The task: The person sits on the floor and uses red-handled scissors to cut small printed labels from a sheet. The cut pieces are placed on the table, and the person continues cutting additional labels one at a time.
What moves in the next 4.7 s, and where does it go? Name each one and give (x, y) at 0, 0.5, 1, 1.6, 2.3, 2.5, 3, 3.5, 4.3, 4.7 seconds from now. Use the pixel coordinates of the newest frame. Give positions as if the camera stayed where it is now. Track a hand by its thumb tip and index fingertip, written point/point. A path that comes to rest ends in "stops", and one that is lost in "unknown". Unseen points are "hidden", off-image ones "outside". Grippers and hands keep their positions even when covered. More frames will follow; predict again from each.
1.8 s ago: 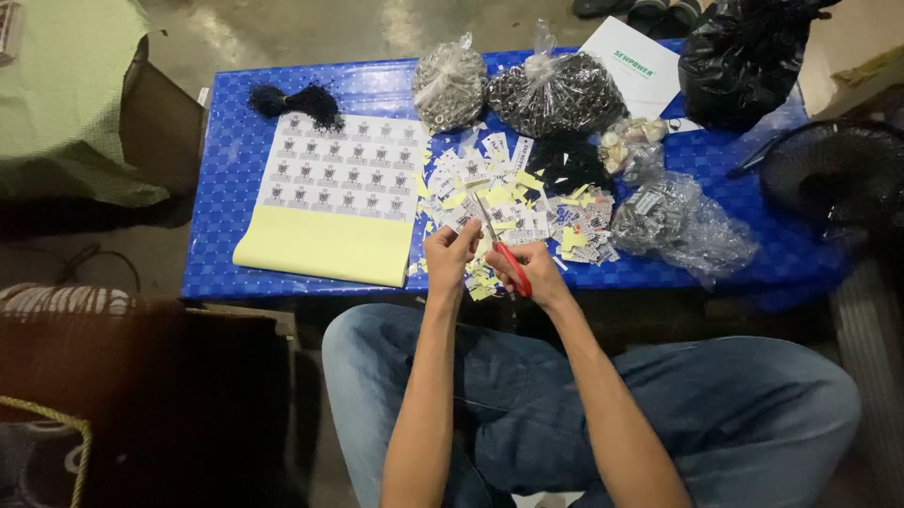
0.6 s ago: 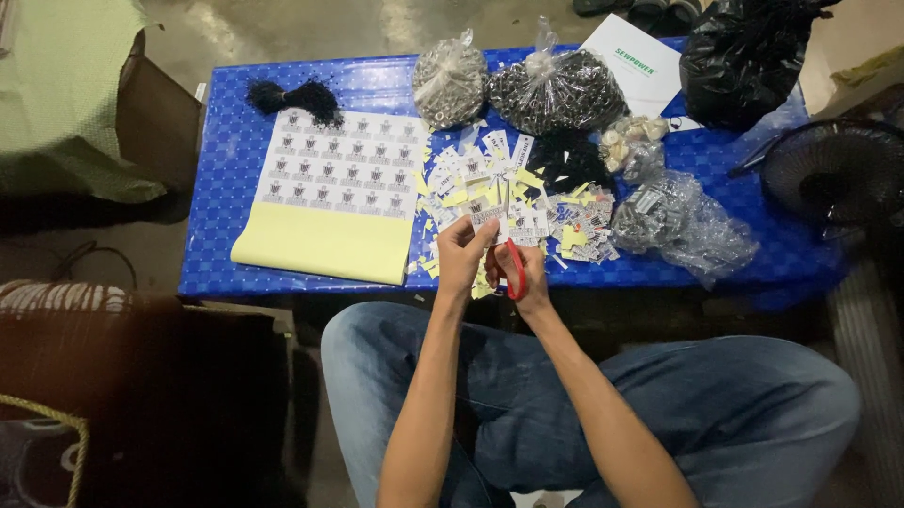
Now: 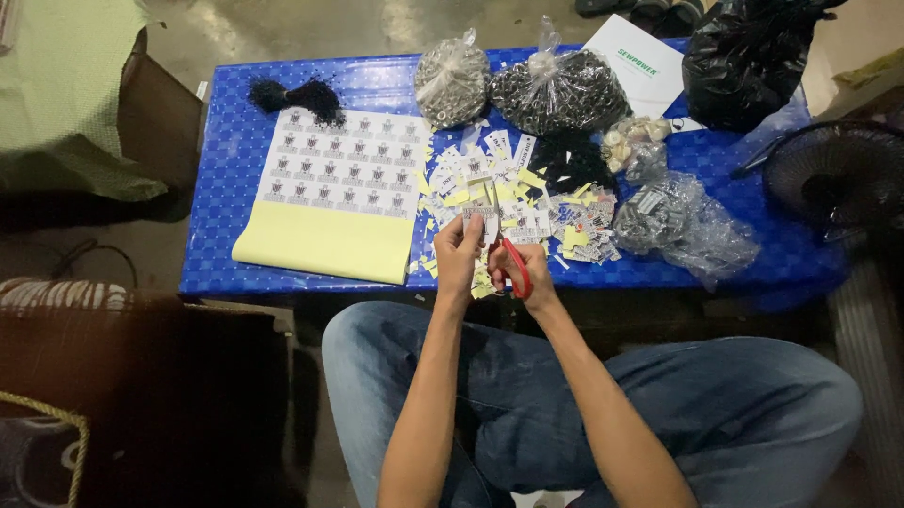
red-handled scissors: (504, 244) (512, 246) (513, 244) (540, 226) (538, 225) (543, 224) (505, 246) stops
left hand: (478, 218)/(483, 236) (486, 218)/(487, 240) (489, 218)/(489, 233) (509, 219)/(503, 226) (496, 217)/(503, 235) (502, 219)/(504, 236) (477, 223)/(480, 237) (482, 222)/(485, 226) (483, 224)/(483, 224) (485, 218)/(481, 217)
right hand: (489, 246)/(489, 271) (497, 241)/(493, 272) (501, 239)/(495, 271) (514, 223)/(512, 239) (503, 233)/(508, 252) (509, 231)/(511, 246) (482, 258)/(482, 264) (476, 268)/(488, 274) (480, 260)/(492, 288) (484, 259)/(497, 284)

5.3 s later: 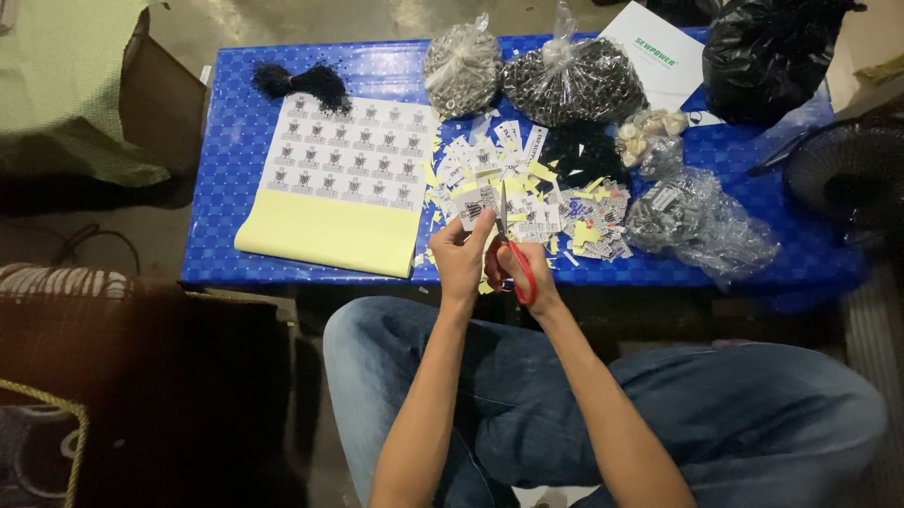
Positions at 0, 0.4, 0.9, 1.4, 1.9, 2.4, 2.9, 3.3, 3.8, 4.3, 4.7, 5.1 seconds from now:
small printed label: (477, 207) (476, 206) (476, 209) (471, 213) (470, 212) (478, 211) (474, 211) (480, 211) (478, 210) (473, 204) (478, 200) (455, 200)
left hand: (488, 211)/(490, 217) (489, 217)/(488, 215) (494, 214)/(494, 215) (481, 213)/(489, 231) (479, 214)/(480, 235) (487, 214)/(489, 233) (482, 215)/(482, 234) (488, 216)/(489, 234) (486, 215)/(485, 233) (477, 210)/(480, 231) (491, 209)/(492, 232) (456, 206)/(471, 227)
right hand: (491, 244)/(489, 279) (491, 248)/(503, 278) (496, 244)/(491, 274) (484, 248)/(493, 280) (491, 254)/(507, 282) (497, 244)/(495, 278) (501, 248)/(504, 277) (503, 242)/(494, 272) (507, 244)/(506, 275) (502, 249)/(508, 279) (508, 243)/(511, 273) (490, 257)/(506, 278)

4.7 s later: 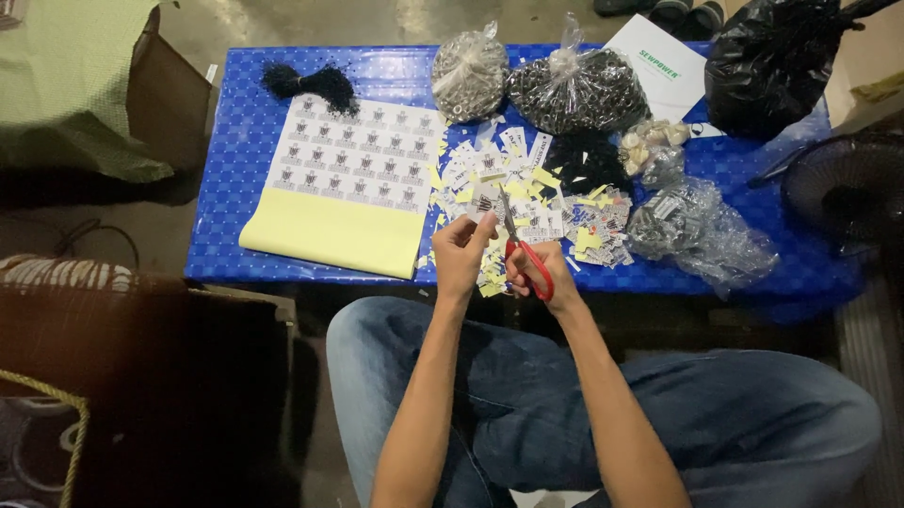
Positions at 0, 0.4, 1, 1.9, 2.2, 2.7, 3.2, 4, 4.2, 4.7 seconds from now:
red-handled scissors: (516, 244) (511, 250) (553, 227) (507, 252) (507, 252) (508, 254) (510, 254) (511, 250) (545, 227) (583, 220)
small printed label: (483, 203) (460, 202) (513, 215) (494, 203) (495, 202) (498, 205) (500, 206) (484, 199) (499, 205) (545, 211)
left hand: (496, 213)/(495, 235) (461, 208)/(475, 230) (509, 223)/(512, 235) (487, 212)/(492, 226) (489, 213)/(492, 224) (492, 214)/(495, 226) (493, 215)/(493, 226) (477, 209)/(485, 221) (492, 215)/(497, 223) (519, 237)/(521, 228)
right hand: (511, 246)/(513, 276) (493, 260)/(508, 281) (520, 227)/(521, 249) (486, 266)/(498, 278) (491, 264)/(507, 282) (495, 261)/(508, 283) (495, 258)/(509, 283) (481, 258)/(495, 268) (512, 230)/(515, 238) (548, 220)/(559, 221)

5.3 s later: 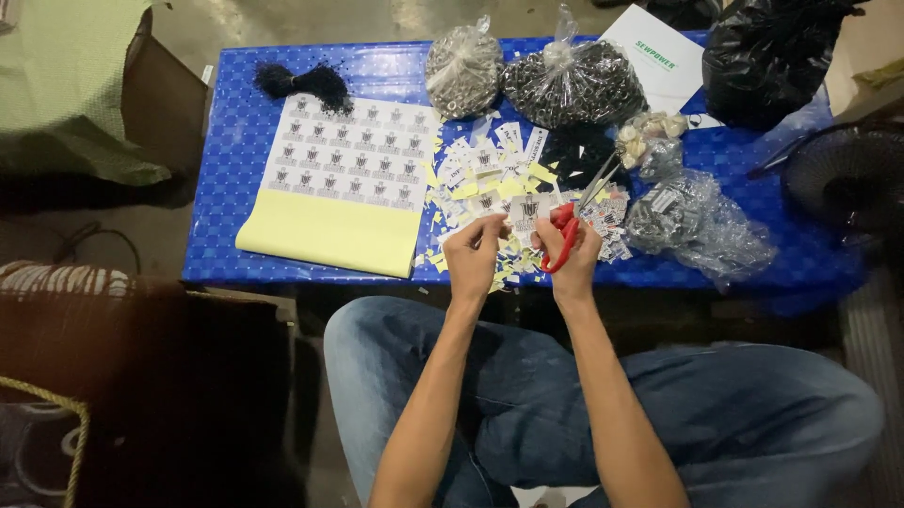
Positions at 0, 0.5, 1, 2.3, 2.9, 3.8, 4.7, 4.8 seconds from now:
red-handled scissors: (572, 216) (565, 222) (612, 187) (597, 197) (548, 236) (550, 227) stops
small printed label: (530, 212) (521, 222) (540, 192) (524, 191) (526, 190) (521, 194) stops
left hand: (502, 217)/(507, 217) (521, 220)/(522, 224) (538, 188)/(545, 205) (527, 189)/(533, 217) (523, 187)/(537, 207) (526, 193)/(535, 216) stops
right hand: (534, 220)/(542, 222) (527, 227)/(531, 229) (560, 190)/(565, 199) (557, 206)/(547, 213) (507, 257)/(513, 244) (529, 241)/(521, 248) stops

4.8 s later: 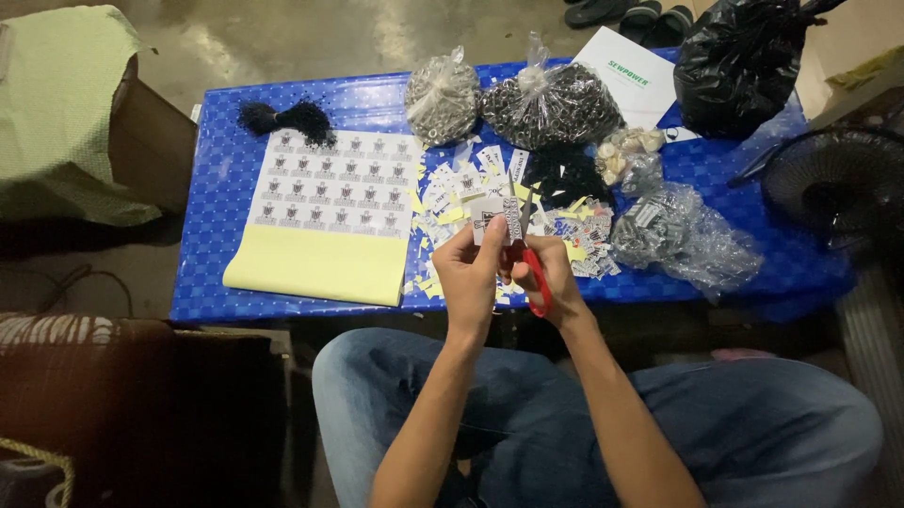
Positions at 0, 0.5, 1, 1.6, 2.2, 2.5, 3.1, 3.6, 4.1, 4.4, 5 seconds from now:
left hand: (499, 221)/(510, 244) (493, 223)/(500, 247) (496, 217)/(505, 232) (495, 218)/(505, 233) (494, 220)/(504, 240) (499, 219)/(509, 239) (496, 219)/(506, 243) (492, 221)/(500, 245) (499, 218)/(511, 232) (496, 226)/(501, 223) (501, 219)/(511, 240)
right hand: (507, 273)/(502, 277) (501, 275)/(509, 285) (514, 279)/(516, 287) (509, 280)/(511, 290) (504, 277)/(509, 289) (507, 273)/(509, 291) (511, 267)/(520, 287) (517, 267)/(502, 290) (515, 266)/(505, 287) (513, 263)/(517, 289) (520, 262)/(511, 286)

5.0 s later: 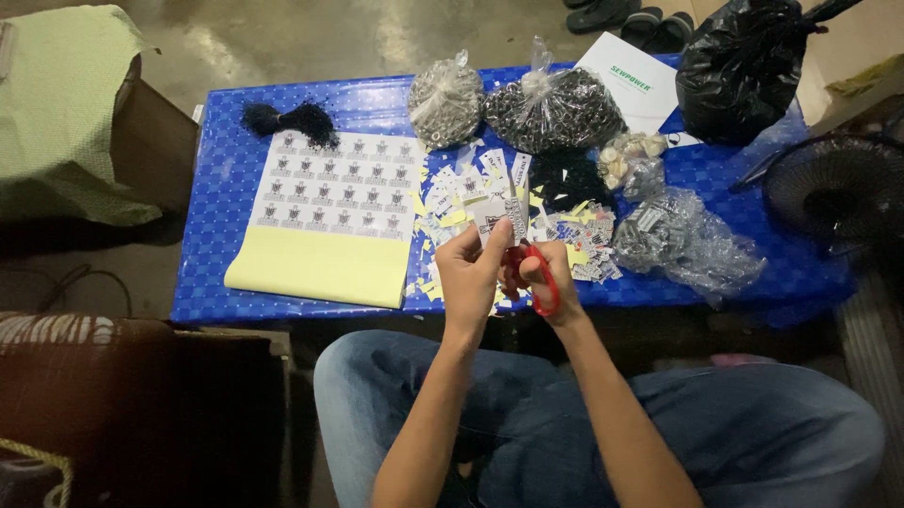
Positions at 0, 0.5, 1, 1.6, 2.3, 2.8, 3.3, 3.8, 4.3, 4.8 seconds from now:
red-handled scissors: (524, 250) (523, 250) (527, 251) (529, 251) (530, 250) (530, 250) (521, 248) (561, 229) (518, 254) (516, 258)
small printed label: (497, 220) (492, 219) (502, 222) (501, 222) (499, 221) (504, 223) (484, 215) (505, 228) (483, 214) (480, 214)
left hand: (502, 221)/(512, 243) (499, 223)/(506, 221) (506, 221)/(509, 254) (508, 225)/(512, 250) (513, 216)/(521, 234) (509, 221)/(515, 249) (481, 217)/(493, 240) (516, 222)/(507, 246) (492, 218)/(500, 246) (490, 216)/(502, 239)
right hand: (521, 265)/(511, 288) (520, 260)/(519, 290) (520, 260)/(507, 293) (536, 257)/(519, 289) (539, 254)/(527, 280) (534, 252)/(515, 289) (523, 256)/(518, 285) (522, 236)/(528, 247) (493, 272)/(494, 271) (491, 280)/(499, 280)

